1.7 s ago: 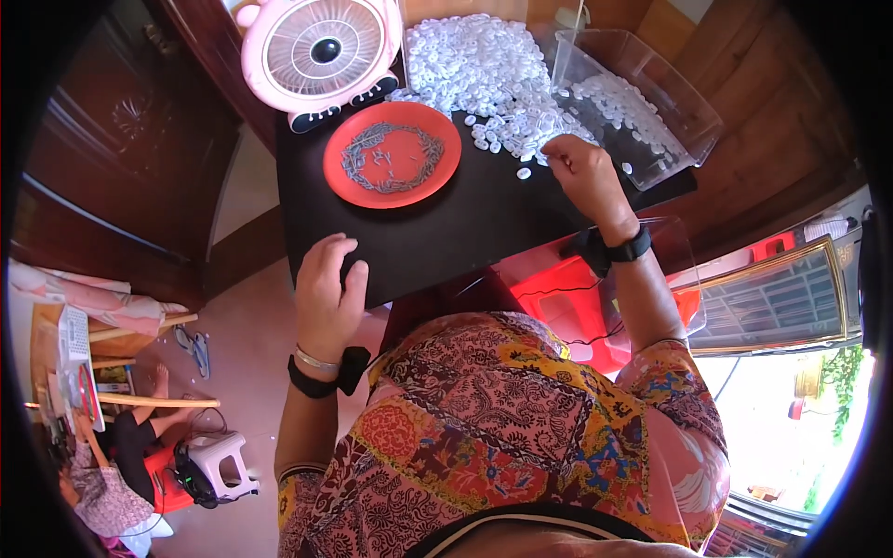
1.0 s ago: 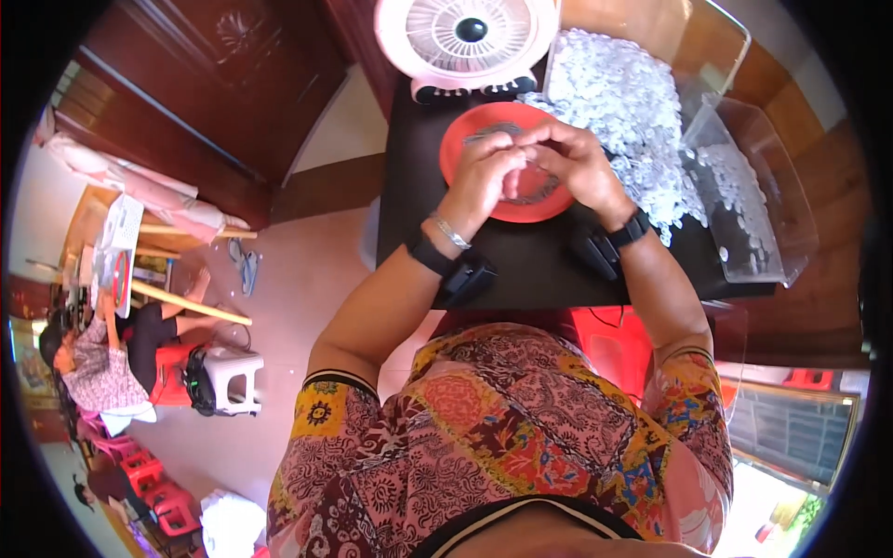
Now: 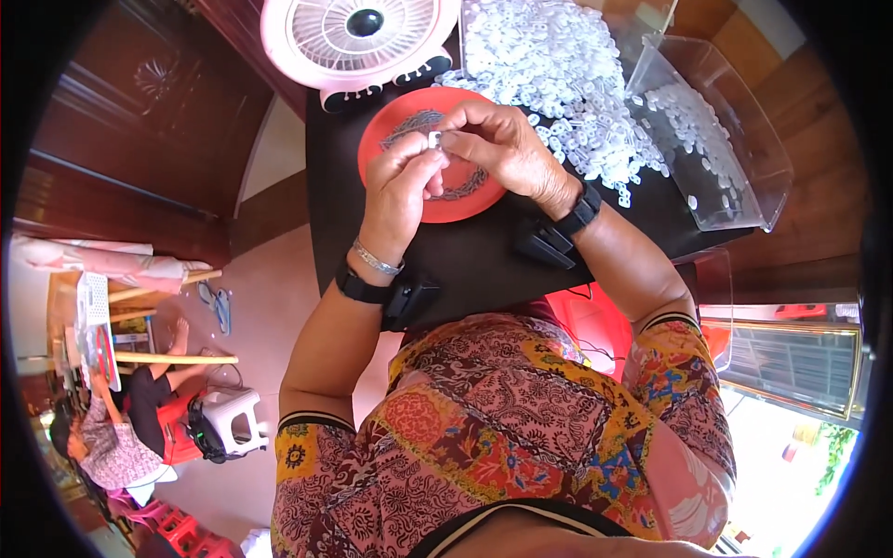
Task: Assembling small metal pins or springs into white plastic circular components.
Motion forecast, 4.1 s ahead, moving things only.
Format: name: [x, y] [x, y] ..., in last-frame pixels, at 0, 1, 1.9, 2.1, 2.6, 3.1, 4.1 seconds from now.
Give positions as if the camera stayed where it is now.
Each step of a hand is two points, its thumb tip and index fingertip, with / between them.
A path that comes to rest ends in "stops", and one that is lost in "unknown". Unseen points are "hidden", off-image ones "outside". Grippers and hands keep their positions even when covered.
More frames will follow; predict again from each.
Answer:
white plastic oval piece: [434, 138] [418, 134] [425, 141] [426, 140] [428, 150] [437, 158] [433, 148]
left hand: [435, 150]/[442, 165] [419, 142]/[432, 154] [422, 147]/[435, 162] [421, 147]/[437, 161] [429, 155]/[446, 169] [442, 167]/[449, 188] [432, 151]/[442, 163]
right hand: [446, 137]/[438, 137] [462, 149]/[466, 145] [449, 136]/[451, 131] [456, 121]/[456, 127] [439, 151]/[451, 157] [443, 159]/[460, 169] [439, 134]/[436, 146]

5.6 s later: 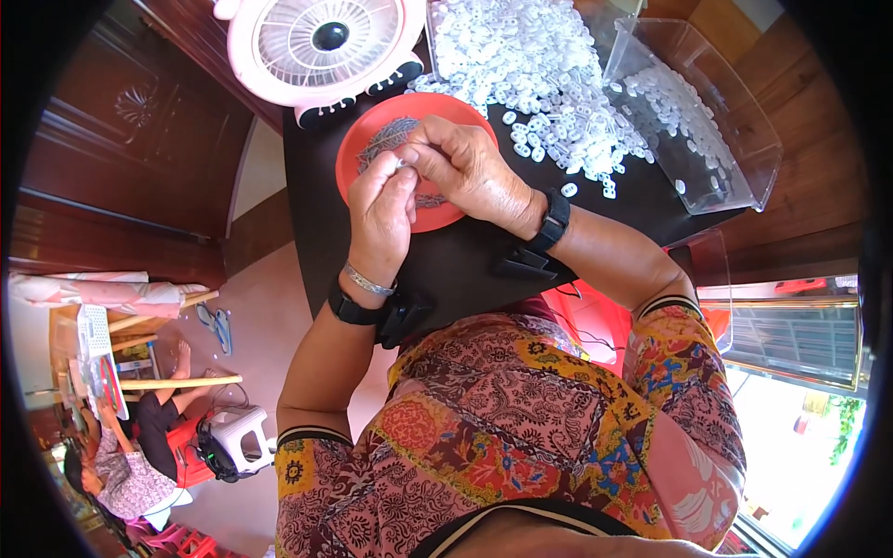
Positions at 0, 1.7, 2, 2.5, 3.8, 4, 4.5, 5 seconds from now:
white plastic oval piece: hidden [422, 140] [410, 150] [410, 142] [401, 152] [403, 156] hidden hidden
left hand: [407, 169]/[421, 177] [406, 165]/[419, 178] [397, 163]/[415, 175] [390, 162]/[402, 175] [392, 163]/[412, 162] [388, 158]/[413, 160] [390, 160]/[411, 160] [384, 161]/[408, 168]
right hand: [407, 154]/[417, 161] [433, 140]/[421, 126] [428, 152]/[410, 138] [424, 145]/[405, 133] [417, 176]/[402, 150] [416, 179]/[401, 151] [412, 184]/[403, 156] [411, 188]/[407, 169]

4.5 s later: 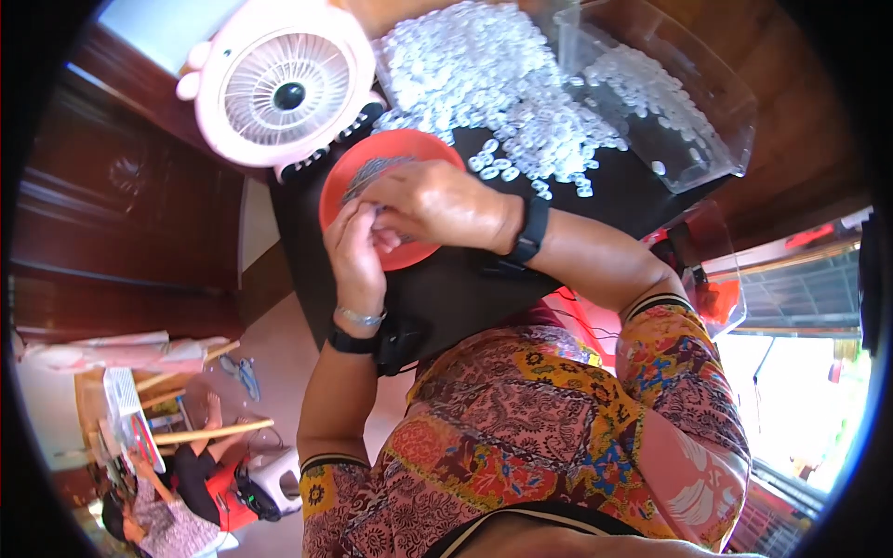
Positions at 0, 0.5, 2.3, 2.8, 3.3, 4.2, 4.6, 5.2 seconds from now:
white plastic oval piece: hidden hidden hidden [396, 204] [398, 204] [353, 192] [352, 190] [341, 194]
left hand: [363, 205]/[382, 200] [356, 208]/[380, 209] [358, 194]/[379, 205] [377, 193]/[403, 209] [389, 198]/[402, 208] [353, 191]/[360, 200] [352, 191]/[358, 199] [339, 197]/[348, 201]
right hand: [386, 224]/[372, 200] [385, 229]/[378, 212] [518, 150]/[519, 147] [416, 203]/[414, 194] [416, 212]/[403, 196] [418, 224]/[416, 215] [404, 199]/[402, 186] [384, 191]/[394, 185]

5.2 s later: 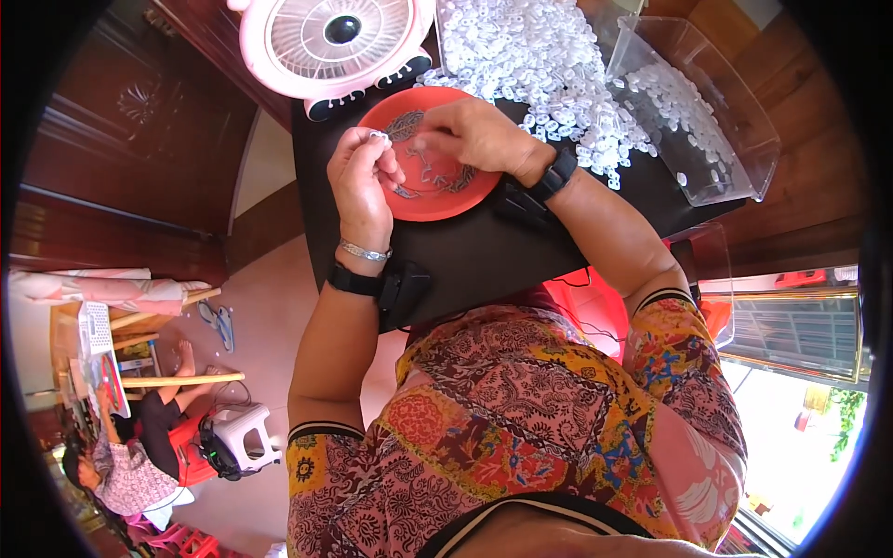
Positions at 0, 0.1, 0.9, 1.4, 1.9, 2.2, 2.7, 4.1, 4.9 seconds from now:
white plastic oval piece: [380, 135] [387, 138] [423, 154] [409, 145] [410, 145] [409, 147] [411, 147] [398, 138] [405, 141]
left hand: [377, 137]/[386, 144] [385, 140]/[393, 148] [422, 155]/[423, 161] [405, 144]/[409, 154] [407, 146]/[414, 157] [406, 148]/[413, 159] [409, 149]/[413, 158] [399, 140]/[403, 152] [403, 141]/[410, 154]
right hand: [421, 143]/[430, 140] [419, 128]/[435, 135] [409, 133]/[412, 152] [416, 126]/[415, 135] [413, 132]/[411, 142] [414, 134]/[412, 140] [416, 136]/[415, 141] [503, 91]/[505, 88] [490, 115]/[489, 107]

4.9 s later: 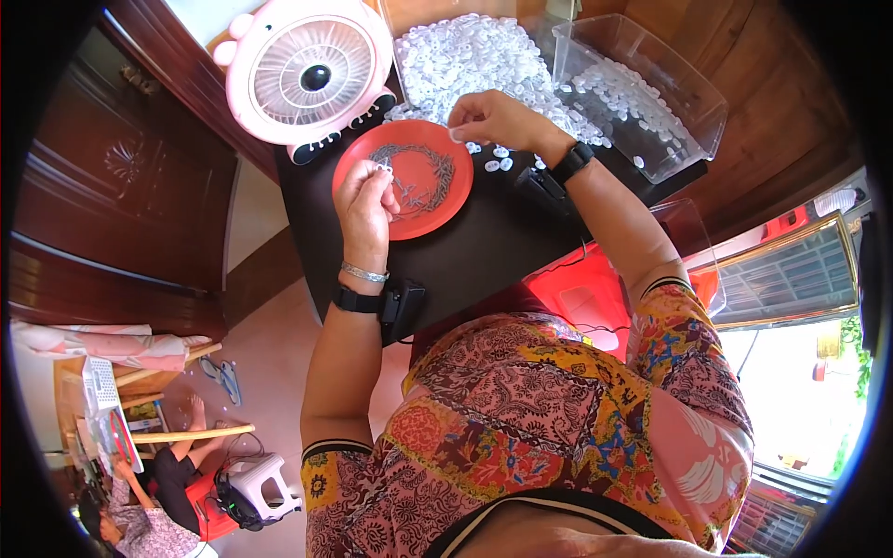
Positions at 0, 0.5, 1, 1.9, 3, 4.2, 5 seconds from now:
white plastic oval piece: [456, 135] [385, 162] [392, 174] [397, 164] [398, 159] [400, 165] [385, 164]
left hand: [382, 169]/[389, 179] [369, 171]/[383, 177] [364, 171]/[377, 175] [379, 176]/[387, 186] [384, 177]/[391, 188] [387, 181]/[393, 195] [381, 177]/[390, 180]
right hand: [455, 137]/[454, 130] [396, 169]/[384, 159] [401, 171]/[395, 166] [404, 162]/[393, 161] [402, 153]/[391, 152] [403, 160]/[393, 160] [401, 182]/[383, 160]

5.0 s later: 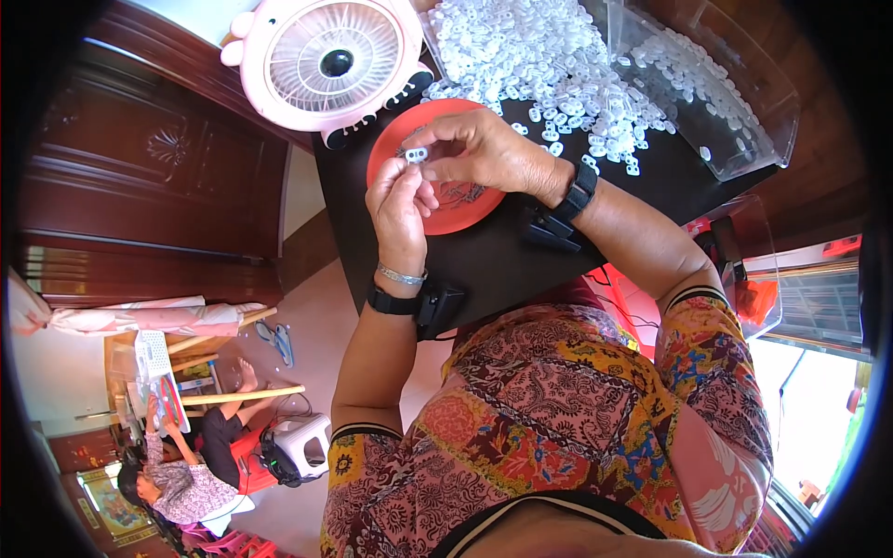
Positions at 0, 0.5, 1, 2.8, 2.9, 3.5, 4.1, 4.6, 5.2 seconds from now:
white plastic oval piece: hidden hidden hidden hidden hidden [509, 90] [502, 100] [469, 137] [457, 170]
right hand: [432, 173]/[412, 150] [431, 183]/[411, 159] [426, 184]/[410, 162] [518, 132]/[520, 117] [518, 132]/[520, 117] [513, 103]/[508, 92] [507, 106]/[502, 93] [474, 141]/[465, 133] [472, 182]/[454, 169]

